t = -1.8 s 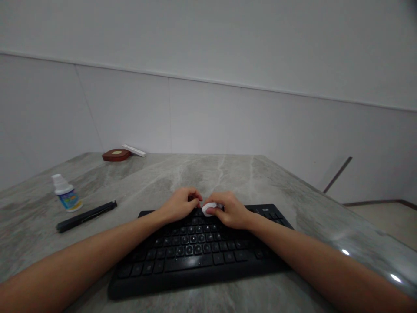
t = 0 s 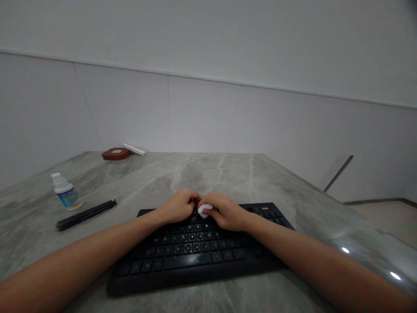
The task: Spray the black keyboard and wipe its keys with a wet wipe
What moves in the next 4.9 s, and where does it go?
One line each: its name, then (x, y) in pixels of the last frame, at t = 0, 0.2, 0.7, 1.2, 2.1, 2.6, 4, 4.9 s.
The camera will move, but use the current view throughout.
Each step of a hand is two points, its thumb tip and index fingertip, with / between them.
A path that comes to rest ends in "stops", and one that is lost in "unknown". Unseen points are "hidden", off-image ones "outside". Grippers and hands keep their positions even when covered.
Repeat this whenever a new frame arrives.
white wet wipe: (205, 210) (204, 203) (207, 203) (212, 199) (214, 203) (214, 205) (212, 209) (208, 209)
left hand: (194, 204)/(202, 209) (194, 204)/(201, 209) (195, 206)/(200, 210) (197, 208)/(203, 210) (204, 212)/(206, 212) (203, 212)/(207, 213) (196, 207)/(205, 212) (195, 207)/(204, 211)
right hand: (204, 209)/(199, 210) (204, 206)/(199, 206) (207, 210)/(200, 206) (211, 204)/(205, 202) (214, 206)/(211, 205) (213, 210)/(211, 208) (210, 211)/(207, 212) (206, 211)/(204, 211)

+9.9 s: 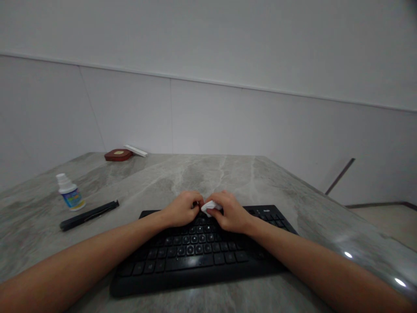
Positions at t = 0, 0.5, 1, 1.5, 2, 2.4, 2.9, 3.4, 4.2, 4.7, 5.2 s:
white wet wipe: (209, 206) (208, 205) (210, 203) (209, 204) (207, 205) (209, 205) (215, 201) (214, 204) (216, 205) (215, 208) (217, 202)
left hand: (196, 208)/(203, 213) (196, 208)/(203, 212) (196, 208)/(204, 213) (196, 208)/(203, 213) (196, 207)/(203, 212) (196, 208)/(203, 212) (198, 209)/(210, 216) stops
right hand: (209, 210)/(207, 210) (209, 209)/(206, 208) (210, 208)/(206, 207) (210, 209)/(206, 208) (208, 210)/(204, 209) (210, 208)/(206, 207) (214, 207)/(211, 206) (213, 209)/(213, 210) (215, 209)/(216, 207) (216, 213)/(216, 212) (216, 207)/(218, 206)

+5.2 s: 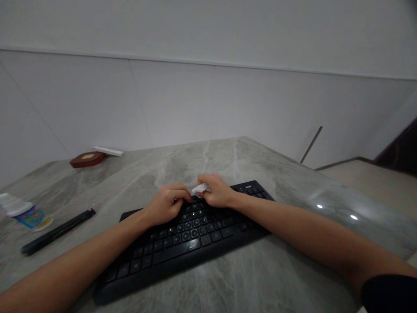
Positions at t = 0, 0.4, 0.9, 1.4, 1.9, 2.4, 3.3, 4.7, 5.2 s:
white wet wipe: (199, 189) (200, 189) (197, 191) (196, 189) (199, 188) (206, 191) (205, 192) (205, 191) (209, 186)
left hand: (180, 199)/(192, 205) (181, 199)/(193, 205) (181, 199)/(192, 205) (180, 200)/(192, 206) (179, 200)/(192, 205) (179, 201)/(193, 206) (179, 201)/(194, 204) (179, 200)/(194, 205) (188, 207)/(204, 208)
right hand: (199, 194)/(201, 193) (200, 194)/(202, 192) (198, 195)/(199, 194) (195, 195)/(196, 193) (200, 193)/(196, 194) (210, 193)/(204, 195) (206, 194)/(201, 194) (206, 194)/(202, 194) (209, 191)/(207, 191)

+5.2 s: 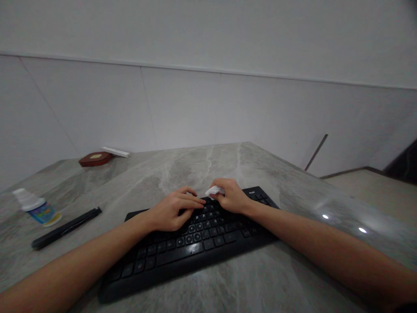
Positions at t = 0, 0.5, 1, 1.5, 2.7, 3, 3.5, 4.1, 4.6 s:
white wet wipe: (213, 190) (213, 193) (213, 192) (213, 192) (207, 199) (208, 199) (207, 194) (208, 194) (208, 197)
right hand: (213, 194)/(211, 195) (215, 197)/(211, 198) (214, 196)/(212, 197) (214, 195)/(213, 197) (209, 200)/(203, 201) stops

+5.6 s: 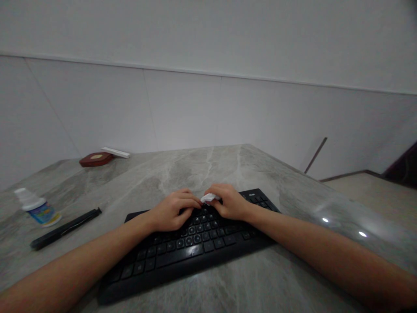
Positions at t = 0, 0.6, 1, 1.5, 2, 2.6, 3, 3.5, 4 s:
white wet wipe: (208, 198) (209, 195) (209, 197) (209, 193) (208, 199) (208, 200) (210, 199) (211, 195) (215, 192)
right hand: (210, 201)/(205, 200) (211, 198)/(206, 197) (210, 201)/(205, 201) (210, 198)/(207, 197) (209, 202)/(204, 201) (209, 201)/(204, 202) (210, 203)/(207, 202) (211, 199)/(209, 198) (213, 196)/(214, 198)

